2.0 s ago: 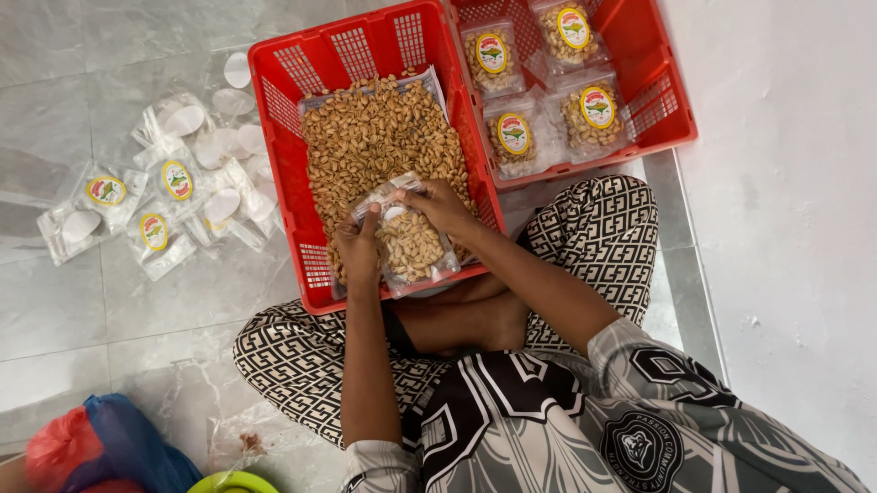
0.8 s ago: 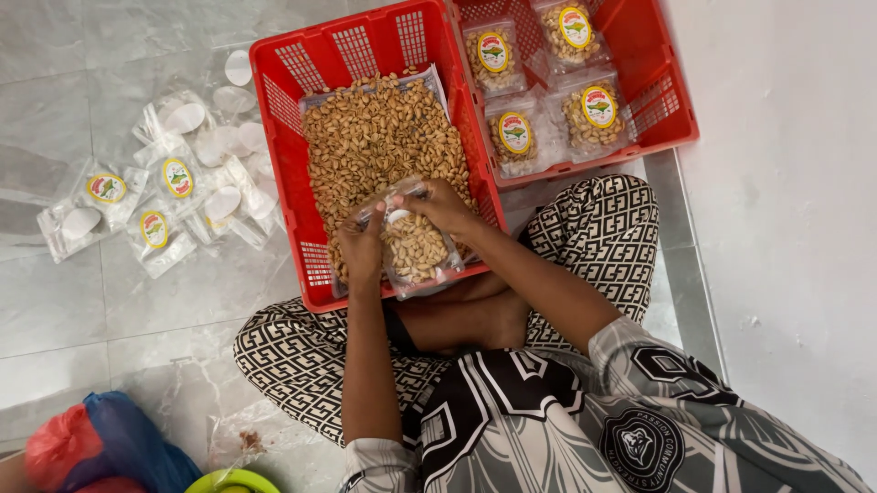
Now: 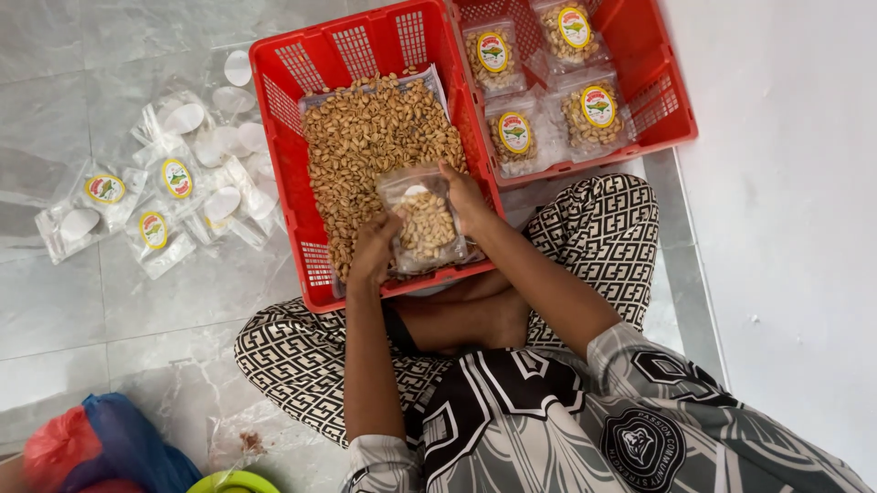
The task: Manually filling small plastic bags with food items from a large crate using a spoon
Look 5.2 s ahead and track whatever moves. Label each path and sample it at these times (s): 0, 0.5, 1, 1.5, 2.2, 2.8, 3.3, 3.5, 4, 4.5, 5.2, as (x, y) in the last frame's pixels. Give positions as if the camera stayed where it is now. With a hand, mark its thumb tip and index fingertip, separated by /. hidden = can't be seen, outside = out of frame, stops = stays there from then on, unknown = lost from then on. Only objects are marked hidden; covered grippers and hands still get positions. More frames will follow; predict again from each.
clear zip bag of peanuts with yellow oval label: (422, 219) (390, 221) (400, 201) (410, 216) (429, 240) (430, 240) (422, 229) (420, 225) (426, 221) (427, 212) (412, 206)
left hand: (408, 211)/(410, 216) (366, 213)/(364, 218) (375, 207)/(381, 221) (412, 210)/(408, 226) (436, 224)/(416, 246) (436, 218)/(418, 243) (423, 205)/(405, 236) (398, 209)/(393, 239) (444, 210)/(423, 232) (446, 216)/(423, 226) (414, 194)/(397, 233)
right hand: (438, 163)/(425, 182) (387, 228)/(408, 232) (404, 198)/(408, 209) (419, 220)/(418, 221) (433, 209)/(446, 205) (436, 214)/(425, 208) (449, 214)/(439, 209) (438, 211)/(434, 215) (439, 219)/(437, 211) (445, 200)/(441, 198) (431, 225)/(434, 229)

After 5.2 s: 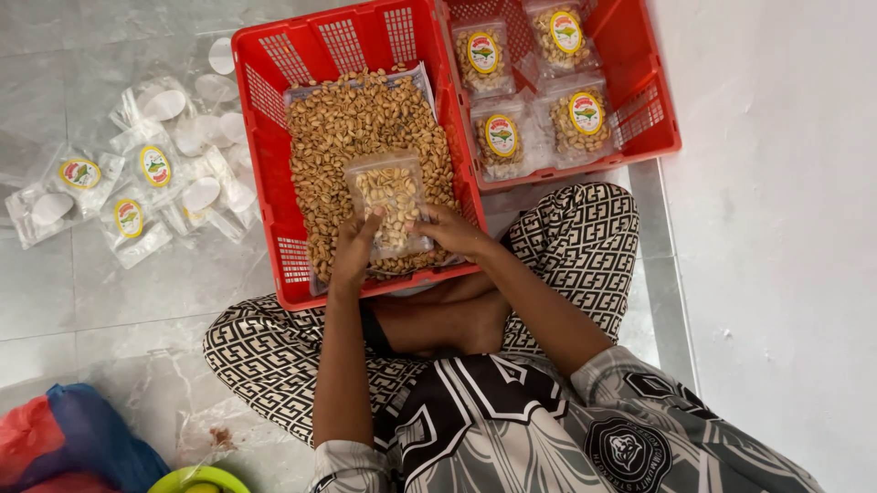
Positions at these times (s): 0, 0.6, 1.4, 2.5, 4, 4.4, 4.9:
clear zip bag of peanuts with yellow oval label: (389, 204) (391, 212) (401, 204) (394, 212) (399, 225) (400, 229) (404, 239)
left hand: (388, 192)/(370, 231) (394, 210)/(390, 217) (393, 204)/(399, 209) (377, 196)/(386, 211) (393, 209)/(382, 217) (395, 219)/(392, 218) (401, 199)/(397, 208)
right hand: (409, 223)/(414, 228) (404, 225)/(415, 244) (409, 203)/(411, 212) (397, 222)/(399, 219) (407, 212)/(420, 228) stops

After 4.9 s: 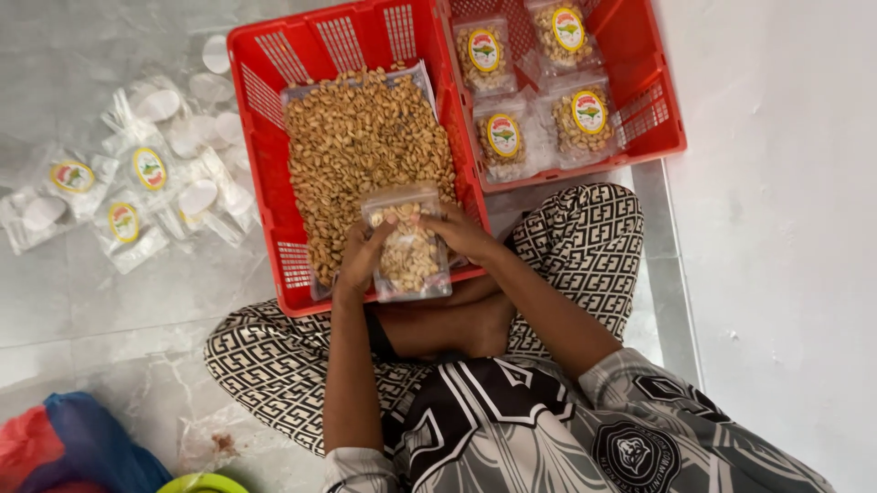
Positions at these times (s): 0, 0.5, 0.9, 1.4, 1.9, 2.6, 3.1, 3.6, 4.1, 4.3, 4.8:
clear zip bag of peanuts with yellow oval label: (407, 242) (418, 239) (400, 227) (392, 205) (400, 211) (407, 240) (404, 243) (407, 251) (408, 218) (414, 216) (416, 210)
left hand: (403, 203)/(399, 211) (402, 209)/(390, 226) (377, 214)/(385, 220) (365, 207)/(380, 189) (345, 230)/(351, 219) (393, 230)/(390, 234) (383, 231)/(380, 238) (391, 222)/(397, 229) (415, 230)/(409, 224) (416, 235)/(410, 226) (433, 245)/(422, 231)
right hand: (408, 214)/(405, 219) (424, 206)/(425, 202) (410, 212)/(408, 203) (407, 207)/(397, 193) (417, 207)/(414, 208) (405, 220)/(405, 227) (401, 224)/(399, 230) (404, 217)/(405, 235) (407, 217)/(403, 219) (413, 215)/(407, 210) (414, 214)/(408, 209)

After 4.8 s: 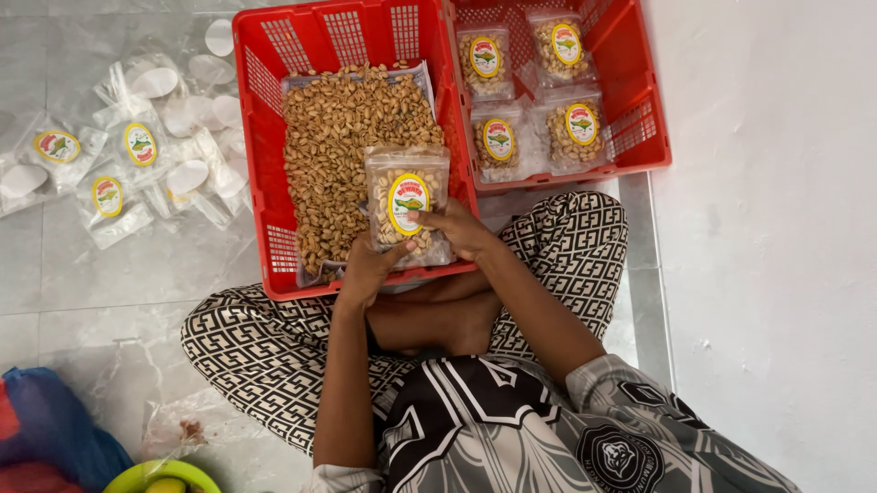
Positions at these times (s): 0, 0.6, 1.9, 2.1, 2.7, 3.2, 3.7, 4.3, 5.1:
clear zip bag of peanuts with yellow oval label: (410, 207) (404, 221) (416, 253) (418, 251) (412, 251) (412, 250) (414, 245) (411, 226) (423, 193)
left hand: (424, 241)/(415, 227) (420, 212)/(400, 253) (392, 217)/(390, 213) (400, 219)/(396, 213) (387, 216)/(390, 213) (377, 216)/(385, 216) (368, 200)/(390, 211) (400, 209)/(398, 221) (419, 224)/(417, 225)
right hand: (407, 210)/(401, 206) (405, 214)/(399, 213) (400, 209)/(402, 219) (402, 214)/(402, 208) (407, 211)/(409, 216) (410, 205)/(411, 213) (427, 187)/(420, 195) (408, 199)/(403, 200) (426, 187)/(423, 193)

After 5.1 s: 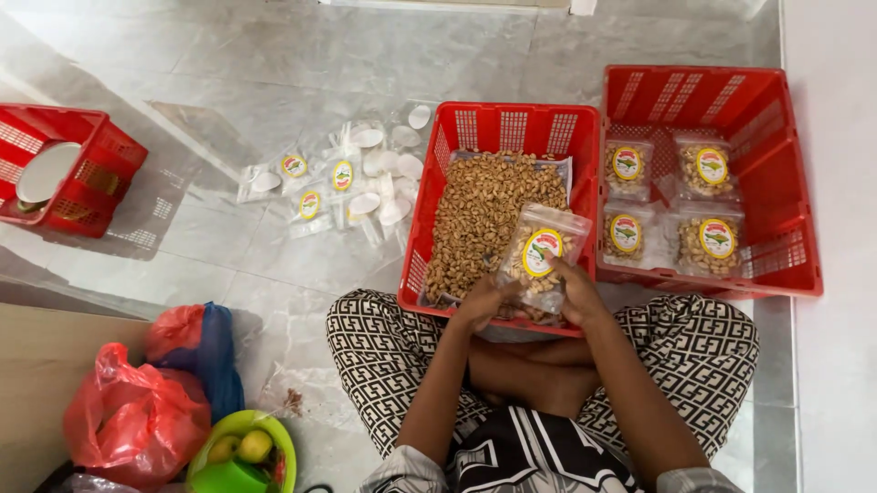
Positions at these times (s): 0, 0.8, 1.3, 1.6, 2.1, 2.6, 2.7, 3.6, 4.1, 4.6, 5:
clear zip bag of peanuts with yellow oval label: (541, 256) (530, 245) (532, 244) (532, 250) (522, 258) (515, 282) (520, 284) (520, 293) (515, 271) (508, 263) (508, 261)
left hand: (533, 280)/(529, 282) (539, 266)/(530, 266) (537, 267)/(531, 264) (537, 275)/(534, 268) (519, 258)/(517, 266) (512, 270)/(513, 282) (521, 270)/(521, 281) (516, 262)/(517, 275) (523, 266)/(510, 267) (493, 250)/(499, 261) (479, 247)/(495, 261)
right hand: (545, 252)/(540, 258) (530, 261)/(524, 260) (530, 275)/(529, 264) (528, 281)/(529, 271) (538, 270)/(529, 271) (533, 280)/(528, 285) (531, 276)/(521, 284) (526, 274)/(520, 281) (530, 281)/(533, 264) (516, 277)/(507, 255) (523, 278)/(506, 275)

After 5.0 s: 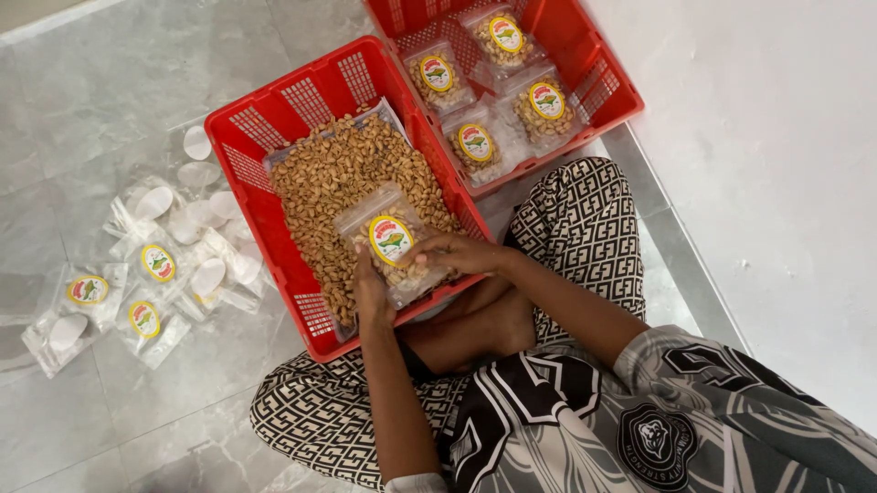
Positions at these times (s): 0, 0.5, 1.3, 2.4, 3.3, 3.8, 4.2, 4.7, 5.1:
clear zip bag of peanuts with yellow oval label: (392, 244) (416, 254) (432, 263) (396, 237) (393, 233) (416, 235) (417, 250) (423, 254) (422, 265)
left hand: (356, 246)/(381, 246) (401, 241)/(409, 252) (427, 243)/(433, 253) (412, 248)/(401, 239) (368, 228)/(388, 253) (377, 238)/(374, 228) (400, 240)/(390, 233) (387, 243)/(400, 266) (396, 245)/(393, 253)
right hand: (415, 258)/(399, 264) (426, 225)/(433, 180) (425, 227)/(417, 232) (419, 265)/(410, 236) (420, 257)/(412, 210) (428, 244)/(424, 226) (423, 236)/(416, 235) (421, 236)/(424, 243) (427, 235)/(425, 237)

